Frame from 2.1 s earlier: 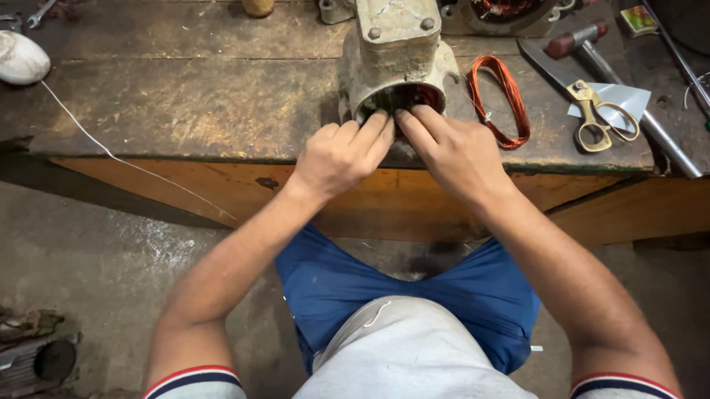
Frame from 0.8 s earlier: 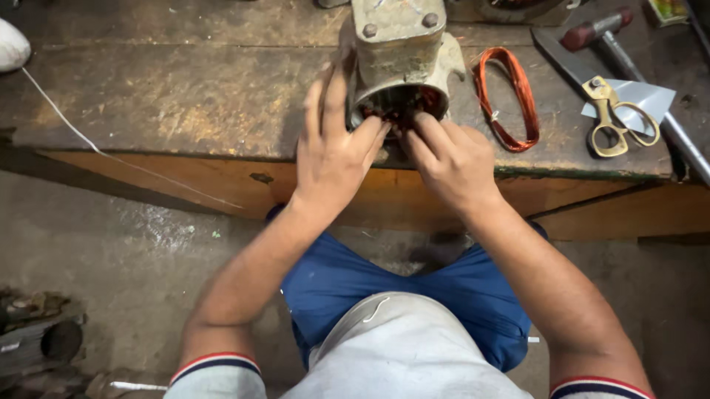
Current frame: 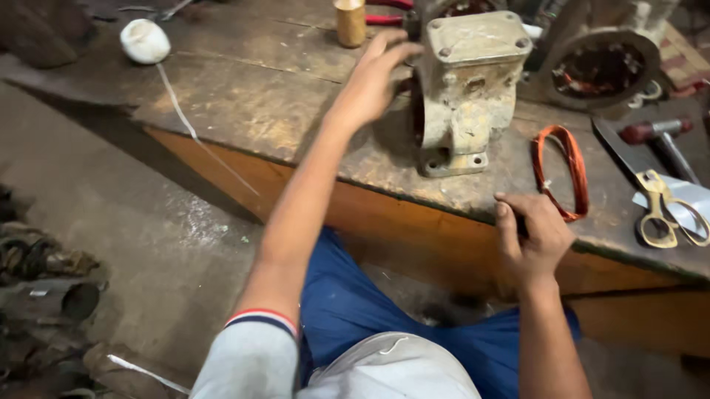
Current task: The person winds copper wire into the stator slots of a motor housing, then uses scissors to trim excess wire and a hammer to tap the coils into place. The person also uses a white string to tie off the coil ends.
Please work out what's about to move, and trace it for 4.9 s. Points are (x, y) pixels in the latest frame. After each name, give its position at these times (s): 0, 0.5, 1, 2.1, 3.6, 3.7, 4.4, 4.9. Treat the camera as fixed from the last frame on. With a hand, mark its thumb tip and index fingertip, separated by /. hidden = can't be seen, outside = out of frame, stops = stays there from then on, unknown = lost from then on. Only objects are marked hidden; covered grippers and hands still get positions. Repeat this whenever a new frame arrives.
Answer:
grey cast metal motor housing: (466, 91) (491, 103) (473, 107) (473, 115) (478, 121) stops
copper wire coil: (560, 173) (560, 173) (560, 173) (560, 173) (583, 171) (654, 193) (542, 282) (510, 305)
left hand: (391, 71)/(419, 42) (527, 62)/outside (447, 123)/(463, 64) (440, 169)/(423, 115) (454, 237)/(463, 215) (479, 248)/(498, 219) (486, 294)/(464, 213) (482, 285)/(507, 257)
right hand: (504, 200)/(505, 198) (507, 202)/(507, 202) (499, 212)/(505, 197) (450, 193)/(468, 177) (632, 203)/(629, 211) outside/(696, 242) (612, 339)/(591, 329) (566, 311)/(551, 287)

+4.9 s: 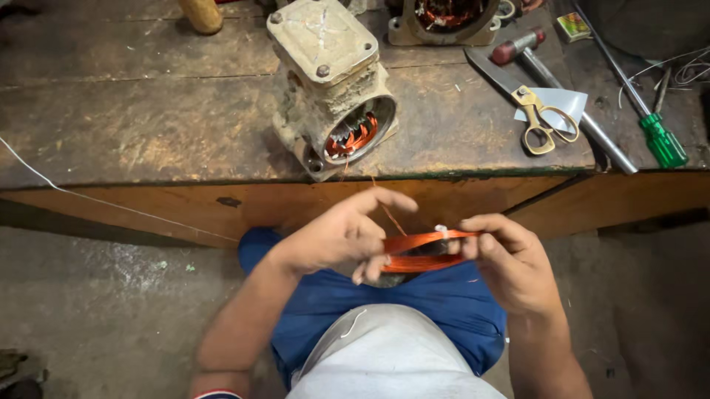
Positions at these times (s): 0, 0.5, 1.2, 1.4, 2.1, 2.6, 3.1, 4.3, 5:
copper wire coil: (427, 252) (423, 247) (418, 247) (430, 253) (462, 268) (451, 270) (382, 242) (397, 170) (416, 115)
left hand: (391, 245)/(415, 206) (417, 233)/(413, 249) (411, 212)/(419, 202) (471, 237)/(500, 171) (416, 277)/(389, 231) (392, 255)/(386, 223) (376, 248)/(373, 235) (372, 194)/(380, 185) unknown
right hand: (482, 236)/(465, 218) (440, 252)/(437, 233) (467, 257)/(469, 237) (455, 272)/(444, 249) (489, 300)/(499, 298) (516, 297)/(518, 304) (413, 280)/(412, 245) (382, 208)/(393, 205) (404, 148)/(423, 156)

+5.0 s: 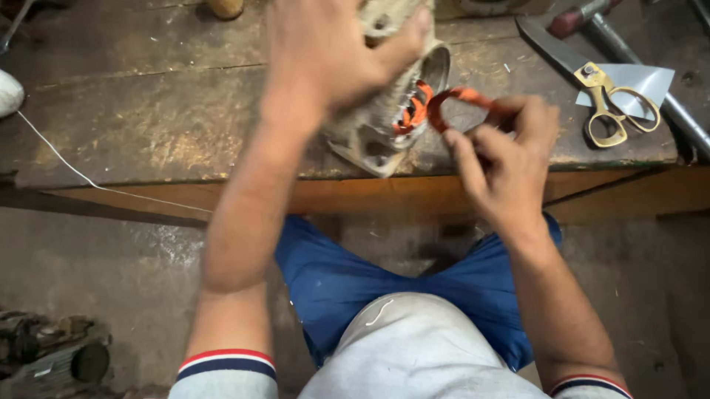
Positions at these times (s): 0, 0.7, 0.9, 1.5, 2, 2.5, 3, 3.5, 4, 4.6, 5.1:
grey cast metal motor housing: (376, 80) (391, 84) (391, 83) (366, 78) (367, 88) (371, 84) (371, 84) (371, 84) (368, 87) (365, 97) (366, 95)
copper wire coil: (468, 111) (463, 111) (438, 120) (416, 104) (416, 117) (420, 115) (424, 114) (420, 119) (413, 121) (407, 136) (413, 134)
right hand: (449, 141)/(471, 150) (440, 139)/(461, 144) (422, 147)/(443, 151) (393, 130)/(411, 130) (389, 132)/(405, 129) (382, 125)/(399, 118) (388, 130)/(399, 121) (392, 139)/(397, 116) (401, 161)/(385, 127) (399, 163)/(387, 129) (401, 156)/(397, 130)

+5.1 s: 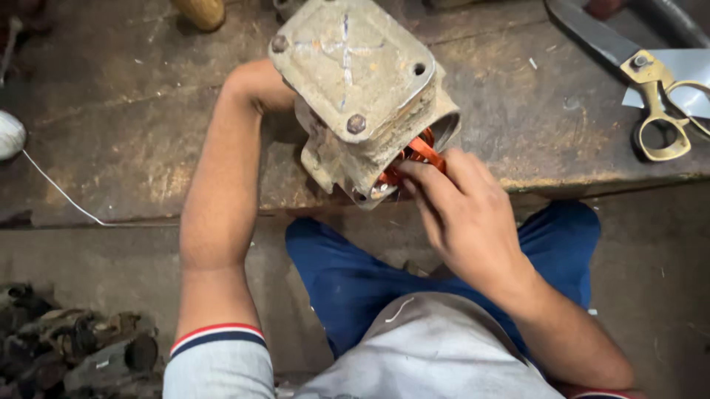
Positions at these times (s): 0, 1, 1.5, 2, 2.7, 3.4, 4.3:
grey cast metal motor housing: (364, 105) (362, 109) (345, 141) stops
copper wire coil: (424, 153) (415, 151) (408, 158) (397, 170) stops
brass-handled scissors: (645, 71) (645, 71) (645, 71) (660, 89) (526, 285) (529, 248) (565, 232)
pale insulation paper sheet: (681, 81) (681, 81) (681, 81) (705, 86) (606, 160) (610, 210) (540, 159)
left hand: (337, 96)/(351, 79) (332, 101)/(348, 70) (450, 228)/(454, 205) (663, 92)/(652, 74) (571, 213)/(555, 162) (538, 186)/(542, 147) (535, 115)/(519, 111)
right hand: (412, 194)/(405, 167) (420, 201)/(394, 170) (617, 177)/(634, 150) (637, 180)/(657, 147) (517, 308)/(514, 298) (509, 298)/(503, 278) (546, 271)/(555, 277)

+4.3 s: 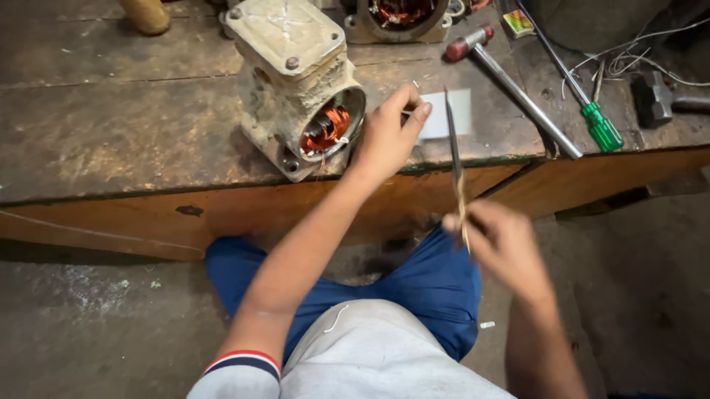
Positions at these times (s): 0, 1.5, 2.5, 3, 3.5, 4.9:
brass-handled scissors: (459, 194) (444, 98) stops
small insulation paper strip: (415, 111) (377, 240) (324, 144) (325, 145) (324, 137) hidden
left hand: (431, 112)/(421, 111) (352, 227)/(353, 225) (337, 243)/(323, 220) (339, 244)/(327, 222) (340, 246)/(328, 224) (286, 198)/(250, 171)
right hand: (450, 223)/(458, 231) (374, 242)/(378, 228) (335, 147)/(340, 144) (337, 150)/(340, 145) (327, 149)/(334, 145) (346, 167)/(324, 142)

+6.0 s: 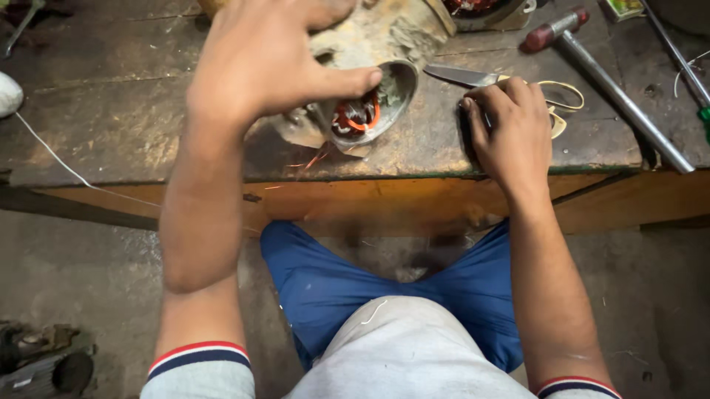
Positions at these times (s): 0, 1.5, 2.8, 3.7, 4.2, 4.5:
grey cast metal motor housing: (372, 61) (374, 94) (377, 95) (377, 106) (377, 104) (380, 97)
copper wire coil: (364, 116) (369, 126) (372, 137) (378, 143) (378, 145) (377, 135)
left hand: (376, 80)/(348, 7) outside (356, 87)/(372, 46) (350, 90)/(369, 70) (339, 95)/(354, 82) (321, 87)/(336, 83)
right hand: (467, 105)/(474, 101) (492, 104)/(496, 104) (394, 148)/(391, 133) (379, 165)/(375, 152) (374, 159)/(377, 145) (375, 162)/(376, 142)

